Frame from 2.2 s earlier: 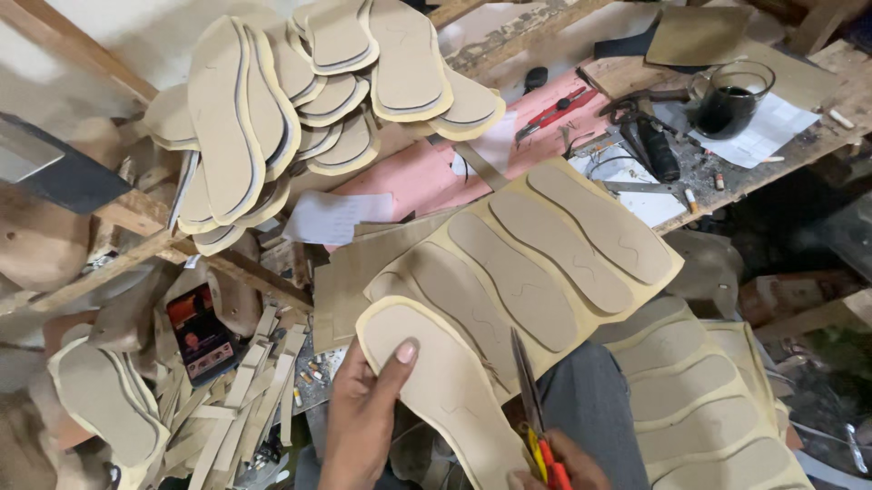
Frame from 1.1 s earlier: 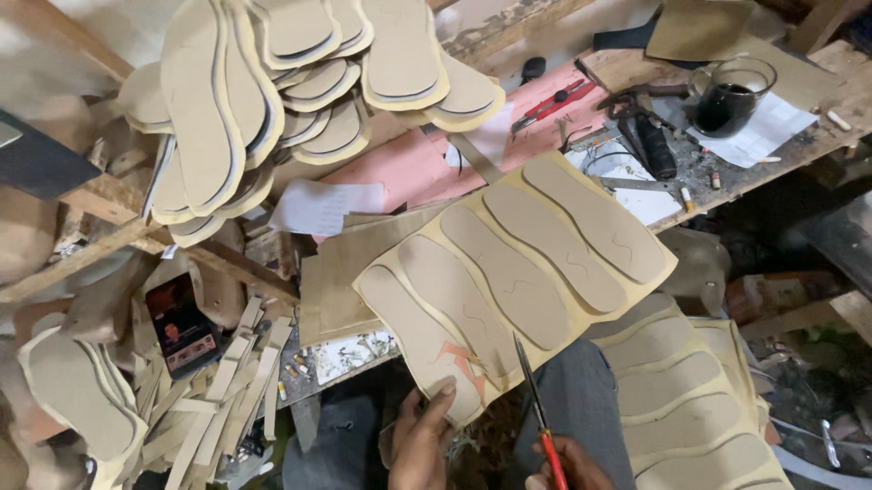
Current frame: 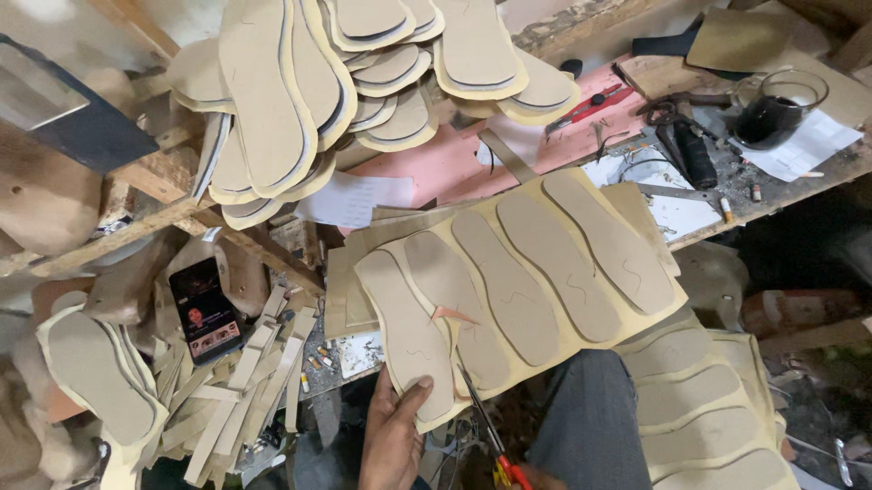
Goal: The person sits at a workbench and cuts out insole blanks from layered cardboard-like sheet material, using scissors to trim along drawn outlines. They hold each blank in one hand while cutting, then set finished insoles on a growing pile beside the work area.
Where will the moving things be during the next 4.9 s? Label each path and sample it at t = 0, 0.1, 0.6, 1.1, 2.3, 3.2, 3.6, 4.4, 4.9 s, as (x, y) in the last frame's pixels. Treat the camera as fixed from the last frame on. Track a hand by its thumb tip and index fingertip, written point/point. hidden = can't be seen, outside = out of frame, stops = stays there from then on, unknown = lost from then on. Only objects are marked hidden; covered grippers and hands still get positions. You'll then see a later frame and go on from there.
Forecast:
scissors with red and yellow handles: (496, 444) (492, 435) (480, 409) (496, 394) (443, 341) (414, 306) (465, 391) (513, 433) (499, 439)
beige insole with yellow rim and pen mark: (405, 333) (406, 339) (405, 347) (401, 351) (400, 354) (397, 366) (398, 392) (448, 445) (411, 454)
beige insole with orange scrap: (456, 312) (458, 316) (457, 318) (449, 313) (429, 312) stops
yellow sheet of insole blanks: (525, 286) (526, 287) (518, 291) (515, 285) (511, 271) (518, 280) stops
left hand: (428, 383)/(411, 347) (434, 388)/(415, 348) (433, 397)/(417, 357) (408, 361)/(397, 334) (406, 368)/(398, 333) (399, 393)/(388, 350) (367, 365)/(368, 337) (448, 390)/(452, 373) (446, 409)/(449, 392)
right hand: (509, 442)/(494, 447) (507, 442)/(494, 448) (496, 434)/(482, 457) (520, 376)/(500, 439) (443, 345)/(453, 391) (410, 306)/(421, 345) (473, 430)/(463, 400) (509, 445)/(497, 426) (521, 473)/(502, 442)

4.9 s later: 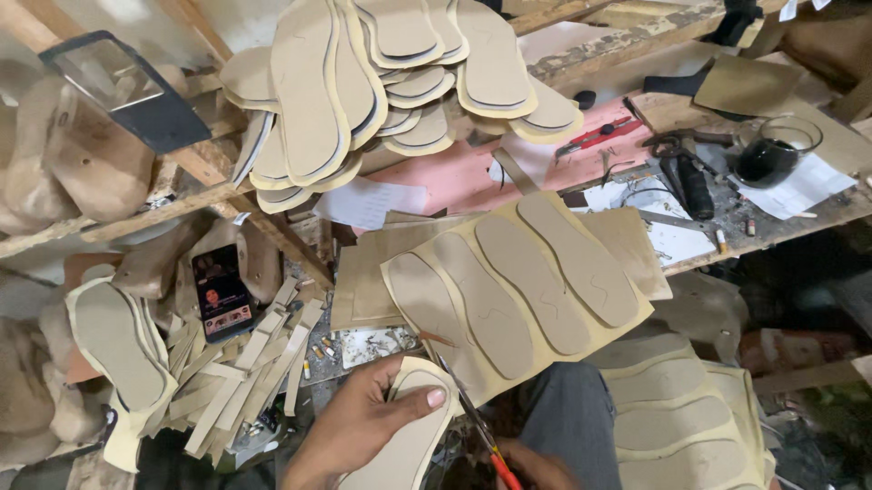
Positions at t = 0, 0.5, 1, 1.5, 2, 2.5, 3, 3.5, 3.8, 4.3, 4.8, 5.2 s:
scissors with red and yellow handles: (488, 442) (505, 425) (480, 445) (476, 441) (478, 447) (482, 455) (485, 459) (508, 431) (509, 434) (487, 455) (487, 460) (482, 453)
beige insole with yellow rim and pen mark: (406, 436) (371, 386) (335, 364) (331, 412) (330, 346) (344, 329) (369, 313) (392, 345) (428, 407) (441, 441) stops
left hand: (441, 395)/(445, 383) (305, 332)/(290, 317) (424, 380)/(403, 349) (434, 386)/(403, 350) (411, 379)/(383, 346) (412, 387)/(385, 343) (420, 397)/(388, 337) (445, 432)/(423, 369) (411, 379)/(406, 348) (453, 406)/(456, 388) (447, 393)/(445, 370) (447, 399)/(447, 376)
right hand: (506, 477)/(490, 446) (510, 471)/(504, 438) (470, 468)/(457, 447) (465, 467)/(459, 446) (471, 474)/(463, 461) (480, 472)/(474, 467) (485, 488)/(475, 480) (510, 454)/(507, 437) (491, 469)/(503, 430) (487, 479)/(477, 452) (489, 483)/(476, 470) (491, 488)/(477, 476)

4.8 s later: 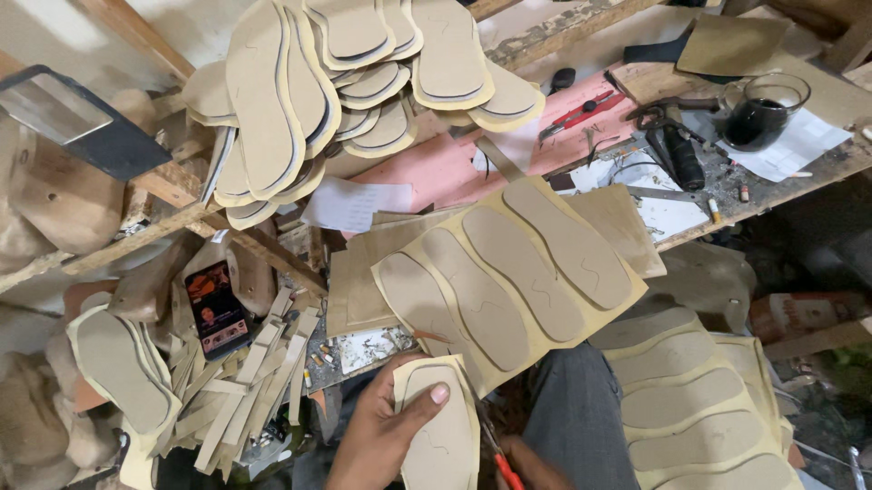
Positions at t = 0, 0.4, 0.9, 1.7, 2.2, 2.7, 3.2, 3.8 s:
scissors with red and yellow handles: (496, 449) (491, 442) (494, 443) (518, 424) (503, 426) (507, 439) (504, 434) (529, 413)
beige insole with yellow rim and pen mark: (439, 433) (434, 435) (410, 439) (364, 312) (376, 356) (359, 327) (374, 332) (354, 218)
left hand: (441, 389)/(439, 366) (442, 395)/(442, 371) (432, 411)/(442, 383) (328, 367)/(302, 346) (448, 376)/(423, 352) (418, 377)/(395, 344) (434, 399)/(408, 353) (421, 364)/(382, 275)
right hand: (499, 471)/(485, 460) (502, 476)/(488, 466) (506, 480)/(497, 460) (512, 478)/(516, 432) (532, 473)/(490, 430) (518, 469)/(514, 458) (517, 467)/(511, 447) (535, 450)/(524, 438)

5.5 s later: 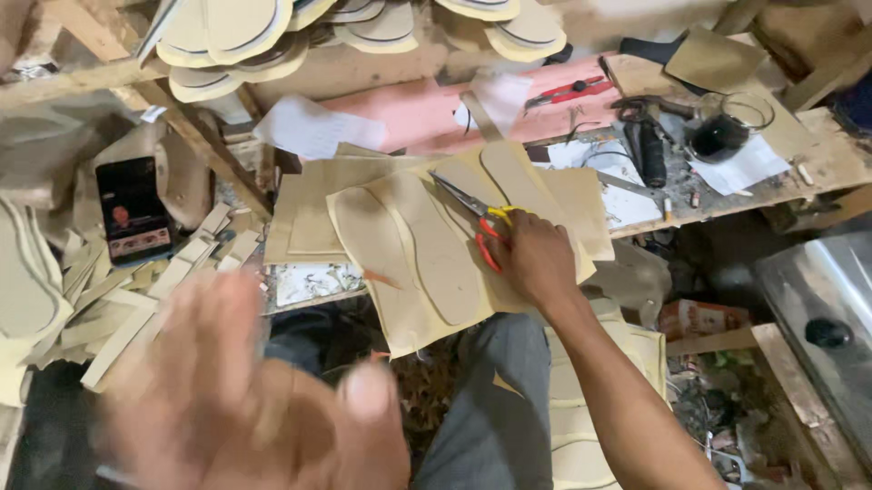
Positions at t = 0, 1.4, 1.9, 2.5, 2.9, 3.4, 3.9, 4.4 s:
scissors with red and yellow handles: (482, 218) (415, 238) (471, 359) (415, 347) (417, 345) (410, 329) (418, 316) (413, 312)
beige insole with orange scrap: (380, 269) (360, 207) (368, 218) (359, 223) (360, 221) (359, 235) (369, 260) (354, 261)
yellow sheet of insole blanks: (456, 245) (443, 194) (444, 203) (442, 211) (445, 208) (445, 218) (452, 238) (442, 238)
right hand: (490, 240)/(512, 222) (414, 263)/(426, 280) (469, 383)/(462, 379) (424, 359)/(403, 391) (423, 359)/(410, 391) (415, 339)/(400, 362) (423, 320)/(395, 358) (443, 294)/(387, 356)

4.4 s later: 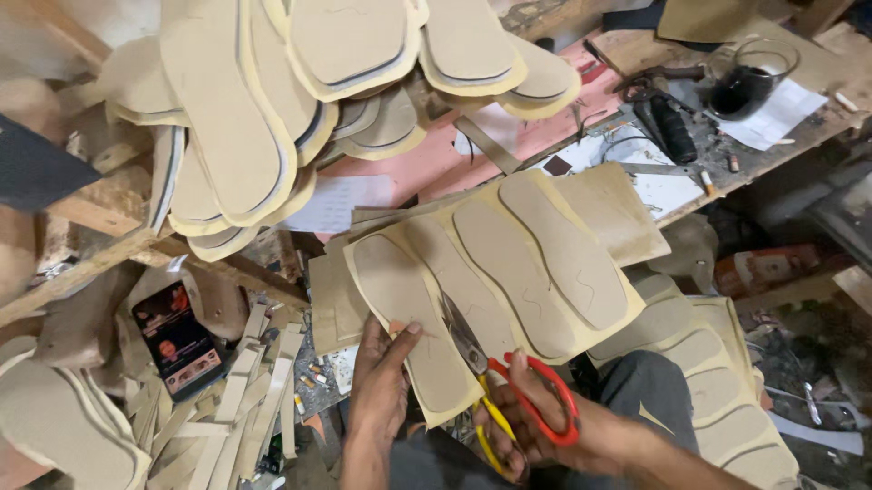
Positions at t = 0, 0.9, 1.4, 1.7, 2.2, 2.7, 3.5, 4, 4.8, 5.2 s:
scissors with red and yellow handles: (493, 374) (471, 319) (455, 294) (432, 265) (515, 301) (679, 353) (538, 418) (540, 412) (555, 400) (521, 413)
beige insole with orange scrap: (410, 327) (416, 338) (415, 342) (404, 319) (483, 341) (596, 349) (500, 398) (491, 400) (407, 258) (402, 314)
yellow sheet of insole blanks: (497, 286) (512, 267) (517, 271) (502, 274) (509, 259) (499, 260) (511, 260) stops
left hand: (416, 329)/(403, 301) (417, 343)/(403, 310) (413, 348)/(405, 310) (406, 327)/(397, 292) (462, 353)/(441, 310) (528, 356)/(519, 286) (503, 339)/(505, 317) (501, 349)/(498, 316) (407, 334)/(379, 312) (485, 350)/(448, 318)
right hand: (521, 350)/(480, 426) (477, 317)/(476, 364) (462, 301)/(474, 338) (430, 274)/(440, 303) (508, 348)/(519, 337) (629, 397)/(635, 371) (545, 434)/(526, 420) (547, 451)/(538, 423) (553, 436)/(549, 417) (522, 438)/(508, 414)

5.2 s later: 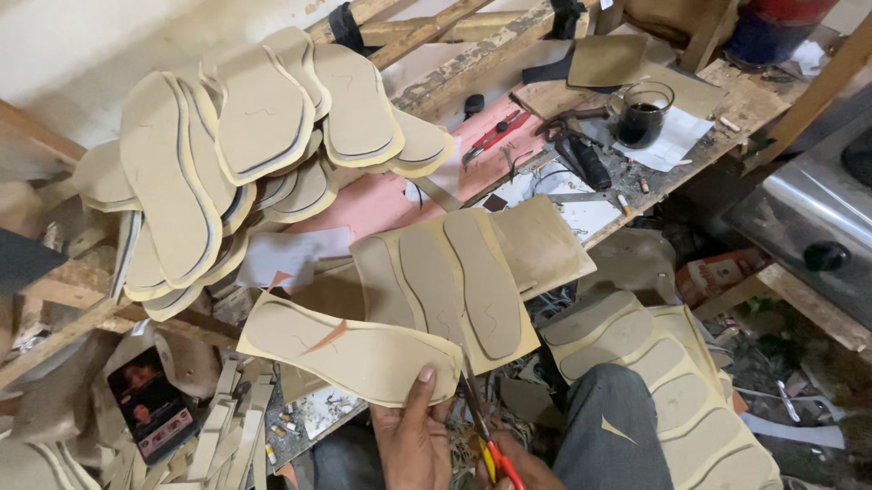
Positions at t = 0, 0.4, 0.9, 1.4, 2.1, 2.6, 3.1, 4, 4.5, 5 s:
scissors with red and yellow handles: (488, 438) (479, 438) (495, 443) (498, 439) (532, 407) (514, 445) (509, 434) (508, 438) (525, 427) (501, 439)
beige insole with orange scrap: (352, 351) (344, 363) (353, 329) (360, 323) (436, 355) (430, 420) (439, 434) (410, 439) (383, 323) (370, 372)
left hand: (429, 377)/(397, 351) (430, 380)/(390, 354) (419, 374)/(388, 339) (425, 387)/(398, 348) (476, 432)/(465, 381) (427, 363)/(429, 342) (451, 392)/(459, 372) (438, 398)/(449, 376) (337, 367)/(315, 350) (440, 380)/(402, 354)
right hand: (488, 463)/(477, 442) (487, 461)/(478, 441) (503, 474)/(494, 461) (507, 472)/(499, 449) (513, 442)/(509, 407) (507, 453)/(494, 437) (514, 465)/(503, 445) (525, 477)/(515, 452) (526, 472)/(523, 435) (504, 453)/(487, 445)

